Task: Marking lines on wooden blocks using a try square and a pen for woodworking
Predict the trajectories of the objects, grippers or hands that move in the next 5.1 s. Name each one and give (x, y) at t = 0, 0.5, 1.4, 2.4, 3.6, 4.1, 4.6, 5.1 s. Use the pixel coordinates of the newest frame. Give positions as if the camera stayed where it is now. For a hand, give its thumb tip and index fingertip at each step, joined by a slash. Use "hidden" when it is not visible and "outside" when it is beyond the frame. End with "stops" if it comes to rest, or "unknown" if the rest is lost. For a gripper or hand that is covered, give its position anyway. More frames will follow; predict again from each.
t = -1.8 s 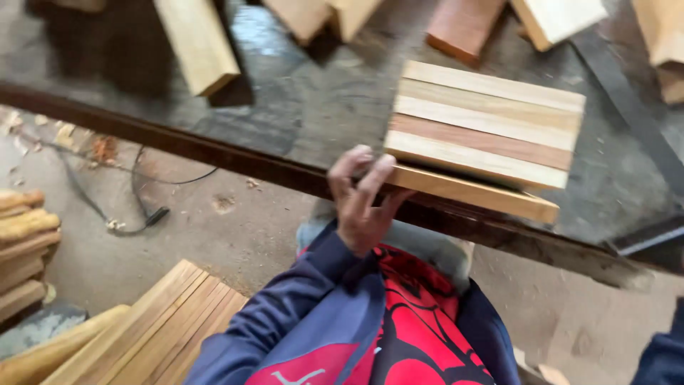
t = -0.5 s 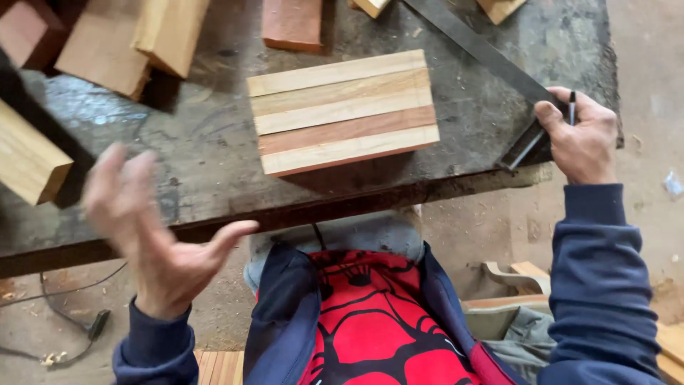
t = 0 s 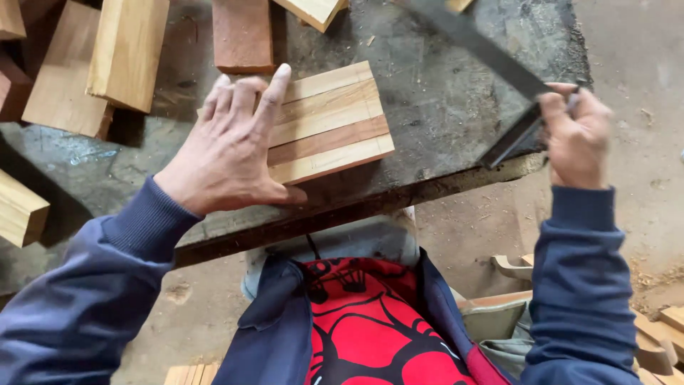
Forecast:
steel try square with black handle: (508, 70) (243, 141) (220, 124) (383, 194) (565, 271) (546, 165) (516, 152) (551, 154)
silver and black pen: (574, 98) hidden hidden (472, 110) (590, 244) (554, 226) (501, 234) (511, 241)
stack of light and reddish wooden blocks: (315, 132) (273, 137) (282, 136) (288, 177) (295, 120) (293, 171) (301, 161) (301, 161)
pale wooden block with pen lines: (315, 83) (255, 95) (234, 93) (270, 108) (276, 66) (281, 137) (307, 144) (304, 135)
left hand: (302, 208)/(284, 68) (224, 213)/(203, 211) (219, 200)/(209, 196) (231, 216)/(228, 207) (295, 166)/(274, 72) (308, 198)/(270, 143) (377, 147)/(366, 94) (322, 208)/(316, 73)
right hand: (547, 93)/(545, 98) (529, 136)/(523, 148) (515, 122)/(513, 131) (449, 115)/(449, 135) (574, 232)/(562, 241) (536, 216)/(538, 208) (493, 218)/(496, 207) (503, 219)/(516, 211)

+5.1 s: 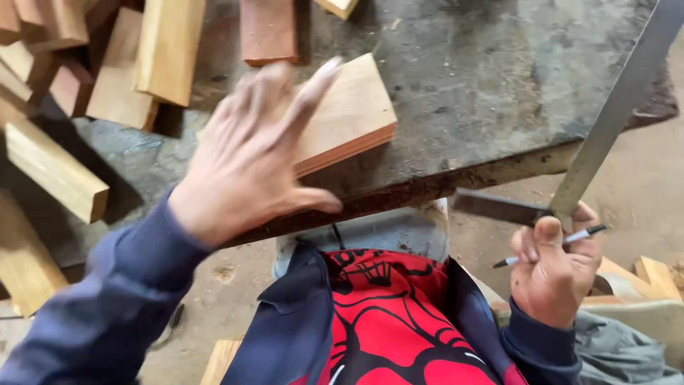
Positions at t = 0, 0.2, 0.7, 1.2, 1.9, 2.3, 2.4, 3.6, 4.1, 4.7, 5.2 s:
steel try square with black handle: (598, 139) (618, 143) (628, 169) outside (332, 34) (338, 25) (341, 21) (341, 18) (336, 4) (333, 3) (330, 2)
silver and black pen: (556, 244) (568, 245) (611, 225) (546, 164) (404, 32) (402, 31) (402, 29) (396, 23) outside (383, 5) outside
pale wooden block with pen lines: (315, 120) (310, 106) (297, 96) (290, 51) (274, 13) outside stops
left hand: (335, 197)/(325, 53) (295, 171)/(294, 91) (273, 85)/(294, 50) (289, 136)/(267, 37) (278, 12)/(281, 14) (289, 7)/(288, 2) stops
right hand: (547, 219)/(565, 210) (559, 217)/(576, 211) outside outside (369, 37)/(375, 26) (374, 40)/(374, 29) (374, 40)/(374, 29) (372, 30)/(374, 19) outside/(419, 18) (355, 18)/(362, 6) (354, 8)/outside

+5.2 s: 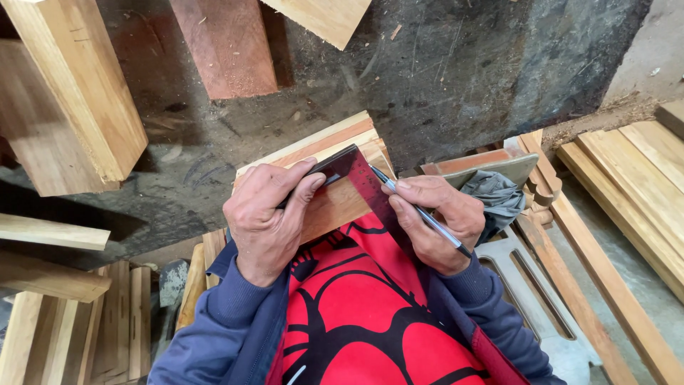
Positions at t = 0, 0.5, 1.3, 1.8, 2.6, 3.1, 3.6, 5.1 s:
steel try square with black handle: (369, 190) (370, 190) (370, 200) (378, 207) (556, 208) (342, 173) (346, 196) (331, 147)
silver and black pen: (419, 210) (420, 210) (409, 217) (441, 268) (553, 331) (426, 264) (430, 261) (428, 253)
pale wooden block with pen lines: (326, 198) (327, 198) (326, 206) (334, 215) (321, 233) (321, 255) (341, 235) (320, 233)
left hand: (320, 173)/(316, 160) (321, 173)/(316, 159) (320, 175)/(312, 165) (324, 181)/(318, 171) (326, 247)/(336, 217) (360, 296)/(348, 258) (349, 272)/(373, 249) (369, 268)/(378, 242)
right hand: (391, 196)/(396, 187) (390, 195)/(395, 188) (396, 217)/(395, 204) (425, 257)/(421, 249) (531, 307)/(522, 294) (385, 261)/(389, 249) (386, 271)/(385, 255) (384, 250)/(383, 246)

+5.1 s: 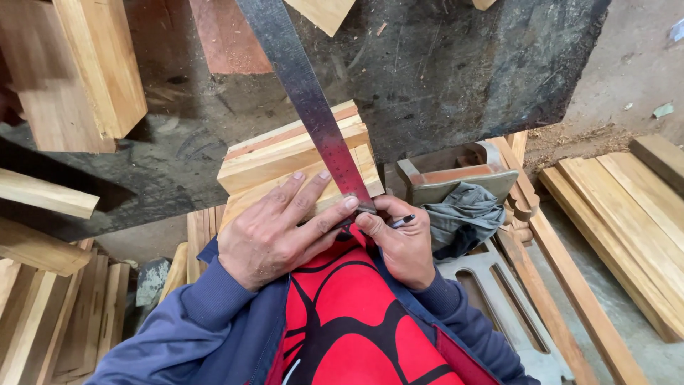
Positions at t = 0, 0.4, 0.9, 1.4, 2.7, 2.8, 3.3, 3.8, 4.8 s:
steel try square with black handle: (315, 112) (317, 114) (320, 115) (319, 117) (683, 135) (659, 135) (454, 157) (328, 176) (328, 172)
silver and black pen: (400, 221) (459, 255) (403, 238) (436, 261) (624, 249) (614, 252) (503, 249) (378, 213) (383, 209)
pale wooden block with pen lines: (299, 190) (299, 190) (299, 190) (298, 195) (289, 208) (299, 204) (330, 198) (344, 226) (329, 206)
left hand: (343, 230)/(352, 200) (341, 227)/(351, 201) (341, 227)/(352, 201) (341, 230)/(350, 202) (267, 218)/(279, 194) (263, 224)/(287, 187) (345, 231)/(298, 190) (361, 258)/(346, 214) (349, 226)/(357, 211)
right hand: (359, 215)/(359, 214) (485, 242)/(433, 208) (383, 225)/(388, 213) (414, 224)/(398, 224) (617, 219)/(586, 226) (596, 224)/(570, 231) (485, 229)/(485, 220) (356, 209)/(357, 199) (359, 202)/(352, 198)

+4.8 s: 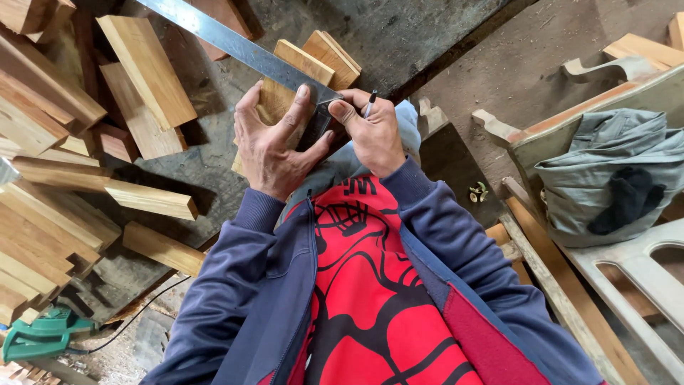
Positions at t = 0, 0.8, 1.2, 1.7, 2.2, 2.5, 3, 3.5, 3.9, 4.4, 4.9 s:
steel try square with black handle: (267, 64) (263, 60) (263, 60) (262, 58) (263, 58) (262, 58) (262, 57) (249, 53) (238, 57) (232, 55) (239, 55)
silver and black pen: (369, 105) (370, 105) (369, 104) (370, 105) (371, 104) (371, 105) (371, 104) (402, 98) (293, 65) (276, 71) (330, 101)
pale wooden block with pen lines: (281, 98) (283, 98) (283, 98) (283, 96) (283, 95) (283, 97) (283, 95) (272, 96) (255, 115) (252, 128) (249, 126)
left hand: (332, 132)/(305, 91) (331, 130)/(305, 89) (332, 129)/(305, 88) (331, 130)/(307, 87) (332, 130)/(307, 87) (332, 131)/(307, 88) (331, 130)/(307, 87) (325, 129)/(299, 89) (315, 132)/(287, 91) (303, 132)/(278, 94) (301, 135)/(279, 93)
right hand: (333, 101)/(327, 102) (334, 102)/(327, 103) (335, 101)/(328, 103) (333, 103)/(327, 104) (329, 103)/(326, 104) (329, 104)/(325, 104) (330, 104)/(326, 103) (375, 69)/(358, 77) (269, 72)/(265, 50) (266, 77)/(249, 70) (311, 107)/(307, 106)

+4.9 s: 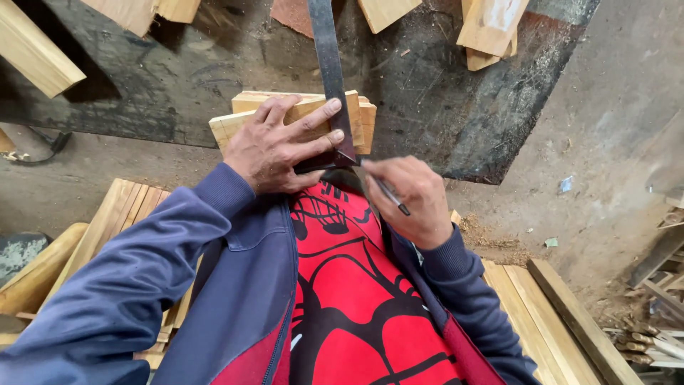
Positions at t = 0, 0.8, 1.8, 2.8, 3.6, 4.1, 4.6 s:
steel try square with black handle: (332, 80) (439, 111) (424, 206) (364, 203) (369, 170) (361, 178) (364, 179)
silver and black pen: (383, 188) (451, 153) (461, 213) (401, 191) (403, 173) (404, 161) (393, 155)
pale wooden block with pen lines: (286, 126) (306, 125) (341, 150) (327, 130) (359, 147) (349, 146) (346, 146)
left hand: (318, 166)/(340, 137) (290, 161)/(275, 102) (356, 180)/(352, 118) (311, 161)/(324, 145) (342, 116)/(344, 113) (334, 131)/(340, 117) (343, 133)/(346, 116)
right hand: (366, 177)/(363, 174) (428, 107)/(426, 124) (441, 204)/(427, 195) (386, 177)/(377, 172) (398, 165)/(408, 139) (393, 146)/(392, 132) (386, 152)/(390, 128)

